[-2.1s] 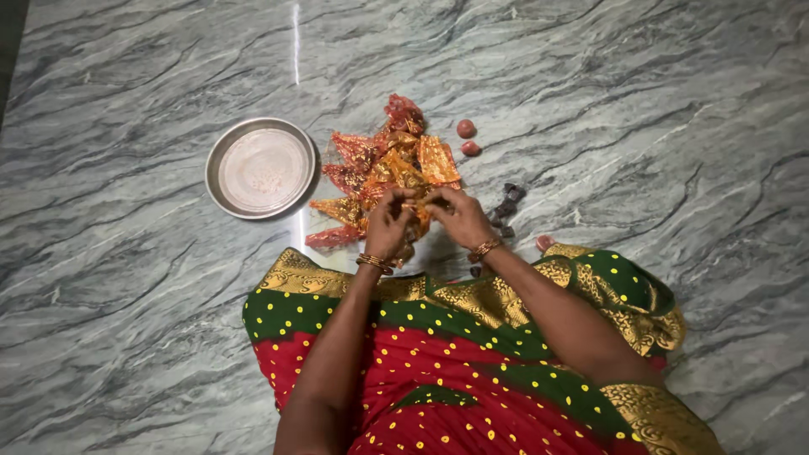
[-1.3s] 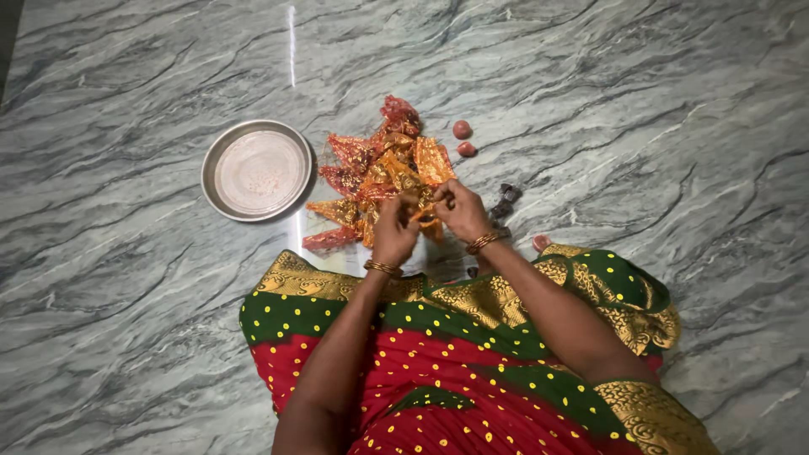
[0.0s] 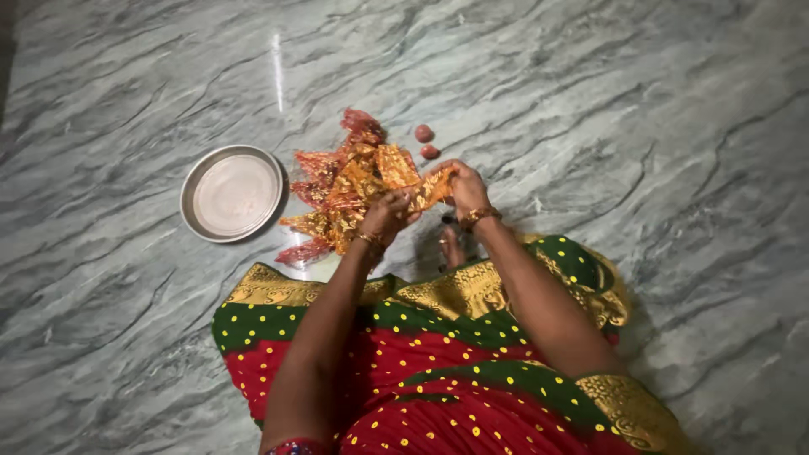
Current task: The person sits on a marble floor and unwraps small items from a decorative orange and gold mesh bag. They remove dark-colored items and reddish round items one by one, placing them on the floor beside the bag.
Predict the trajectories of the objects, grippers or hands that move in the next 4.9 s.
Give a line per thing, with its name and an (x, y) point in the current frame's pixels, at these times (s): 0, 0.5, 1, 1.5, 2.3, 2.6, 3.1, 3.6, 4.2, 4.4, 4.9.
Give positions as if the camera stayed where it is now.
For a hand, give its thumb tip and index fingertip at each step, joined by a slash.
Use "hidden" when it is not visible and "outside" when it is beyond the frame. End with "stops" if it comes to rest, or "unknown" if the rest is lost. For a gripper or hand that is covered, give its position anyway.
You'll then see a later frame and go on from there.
orange and gold mesh pouch: (431, 190) (451, 183) (477, 189) (471, 188) hidden hidden hidden hidden hidden hidden hidden
orange and gold mesh pouch: (363, 181) (363, 181) (363, 181) (363, 181) (363, 181) (363, 181) (363, 181) (383, 189) (392, 207) (397, 209) (388, 204)
left hand: (405, 196)/(412, 194) (432, 173)/(430, 175) (487, 173)/(485, 167) (479, 174)/(475, 166) (256, 399)/(246, 383) (306, 381)/(303, 363) (312, 383)/(313, 363) (305, 384)/(305, 363) (358, 214)/(355, 200) (383, 202)/(380, 196) (366, 203)/(360, 199)
right hand: (447, 180)/(435, 171) (476, 164)/(462, 160) (480, 169)/(472, 175) (483, 169)/(472, 176) (483, 158)/(470, 170) (435, 183)/(430, 187) (364, 201)/(354, 176) (393, 189)/(394, 178) (406, 192)/(401, 185) stops

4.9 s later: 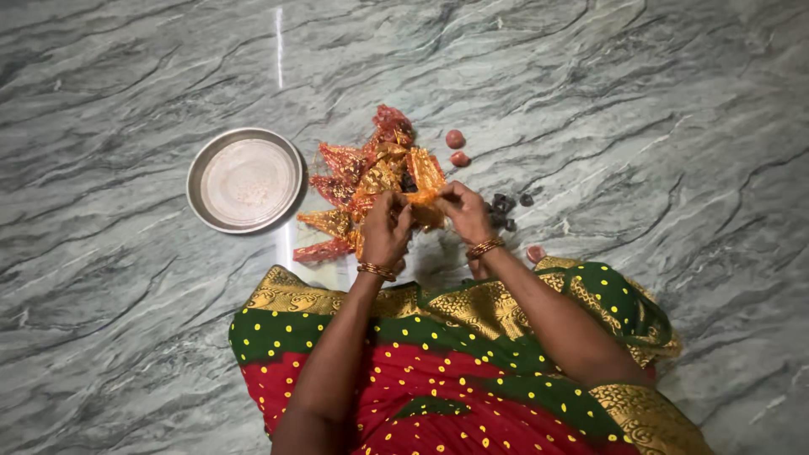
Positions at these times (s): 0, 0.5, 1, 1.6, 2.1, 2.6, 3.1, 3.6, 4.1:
orange and gold mesh pouch: (425, 211) (425, 212) (422, 219) (425, 228) (440, 228) (451, 225) (473, 181) (495, 190) (498, 191)
left hand: (409, 209)/(403, 204) (404, 209)/(408, 197) (413, 223)/(415, 209) (418, 234)/(416, 224) (425, 231)/(428, 223) (435, 226)/(425, 204) (448, 191)/(444, 186) (511, 178)/(513, 175) (521, 175)/(522, 175)
right hand: (437, 202)/(440, 196) (442, 196)/(443, 189) (432, 218)/(434, 210) (434, 231)/(435, 216) (447, 244)/(457, 227) (451, 214)/(461, 209) (497, 168)/(492, 169) (485, 175)/(480, 177) (471, 200)/(481, 184)

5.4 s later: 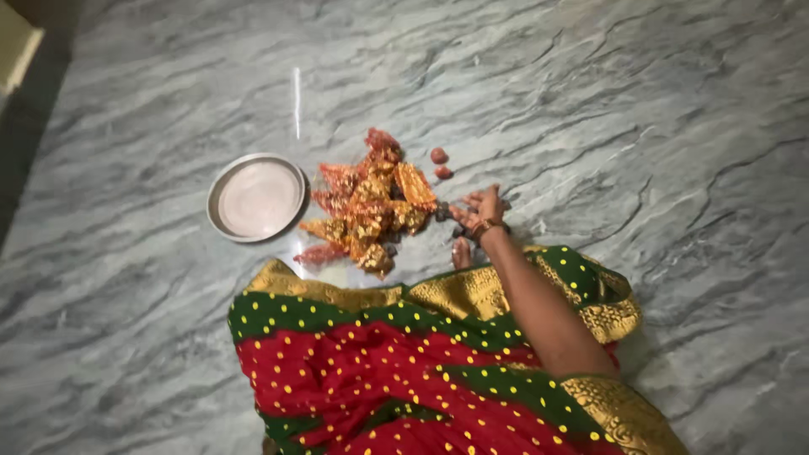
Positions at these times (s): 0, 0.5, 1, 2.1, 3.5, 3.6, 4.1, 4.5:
red and gold mesh pouch: (320, 255) (320, 255) (317, 239) (375, 209) hidden hidden hidden hidden
flat orange mesh pouch: (415, 187) (415, 187) (415, 187) (415, 187) (415, 187) (415, 187) (422, 189) (402, 227)
left hand: (295, 379)/(296, 380) (261, 382)/(258, 381) (321, 251)/(308, 235) (380, 233)/(385, 211) (305, 396)/(314, 377) (298, 398)/(309, 380) (205, 281)/(193, 262) (392, 226)/(388, 208)
right hand: (498, 181)/(471, 192) (478, 189)/(452, 203) (409, 211)/(407, 219) (399, 215)/(399, 199) (409, 214)/(403, 205) (405, 206)/(399, 192) (430, 194)/(429, 192) (407, 217)/(404, 216)

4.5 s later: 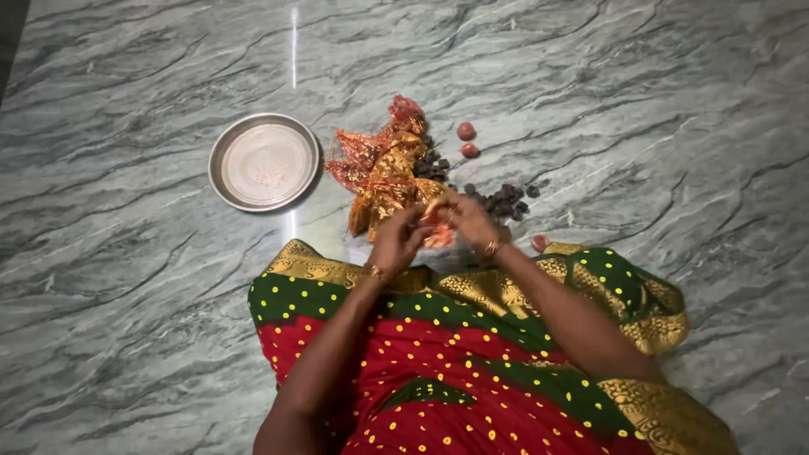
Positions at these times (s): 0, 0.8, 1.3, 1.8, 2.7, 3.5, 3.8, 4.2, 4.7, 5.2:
orange and gold mesh pouch: (429, 191) (429, 191) (425, 214) (427, 220) (422, 217) (421, 216) (421, 215) (430, 225) (437, 229) (429, 236)
left hand: (431, 225)/(425, 204) (293, 385)/(294, 373) (210, 315)/(190, 301) (421, 207)/(418, 202) (407, 209)/(403, 203) (410, 216)/(412, 208) (407, 226)/(418, 214) (413, 228)/(412, 216) (425, 223)/(425, 214) (410, 235)/(412, 225)
right hand: (439, 211)/(435, 210) (450, 198)/(448, 193) (433, 205)/(433, 196) (433, 214)/(436, 205) (432, 206)/(435, 204) (433, 217)/(427, 207) (441, 216)/(431, 210) (452, 222)/(439, 214) (438, 215)/(434, 206) (439, 231)/(437, 220)

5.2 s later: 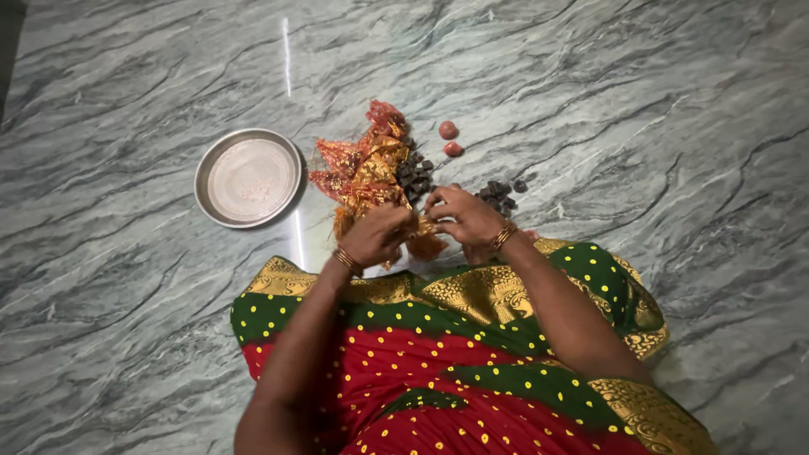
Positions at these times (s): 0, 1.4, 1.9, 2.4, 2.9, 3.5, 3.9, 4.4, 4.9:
orange and gold mesh pouch: (425, 239) (467, 168) (494, 178) (505, 173) (509, 174) (261, 185) hidden hidden hidden
orange and gold mesh pouch: hidden hidden hidden hidden hidden hidden (370, 211) (370, 211) (402, 189)
left hand: (405, 240)/(406, 229) (450, 186)/(445, 173) (489, 164)/(493, 159) (507, 168)/(509, 164) (507, 151)/(512, 151) (222, 219)/(215, 193) (282, 372)/(291, 365) (283, 374)/(288, 365) (323, 215)/(313, 203)
right hand: (434, 233)/(432, 223) (491, 155)/(488, 158) (513, 162)/(502, 163) (520, 168)/(502, 166) (528, 171)/(503, 170) (536, 178)/(519, 193) (513, 164)/(493, 175) (397, 204)/(411, 195) (431, 186)/(429, 188)

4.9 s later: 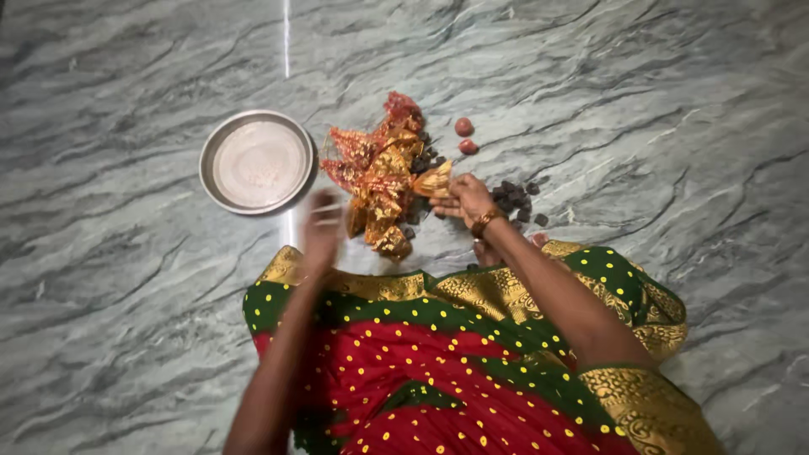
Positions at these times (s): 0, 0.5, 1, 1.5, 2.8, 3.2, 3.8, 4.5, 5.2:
orange and gold mesh pouch: (429, 185) (418, 193) (427, 190) (427, 190) (433, 187) (434, 193) (436, 204) (443, 200) (447, 214)
left hand: (347, 206)/(336, 193) (404, 214)/(407, 197) (400, 193)/(395, 177) (421, 194)/(419, 189) (414, 183)/(412, 179) (417, 192)/(424, 180) (423, 209)/(426, 201) (436, 203)/(436, 195) (440, 211)/(436, 206)
right hand: (451, 184)/(449, 186) (419, 206)/(432, 178) (435, 187)/(430, 180) (429, 196)/(433, 182) (441, 189)/(448, 175) (440, 195)/(437, 189) (446, 200)/(441, 199) (445, 196)/(446, 190) (446, 205)/(441, 197)

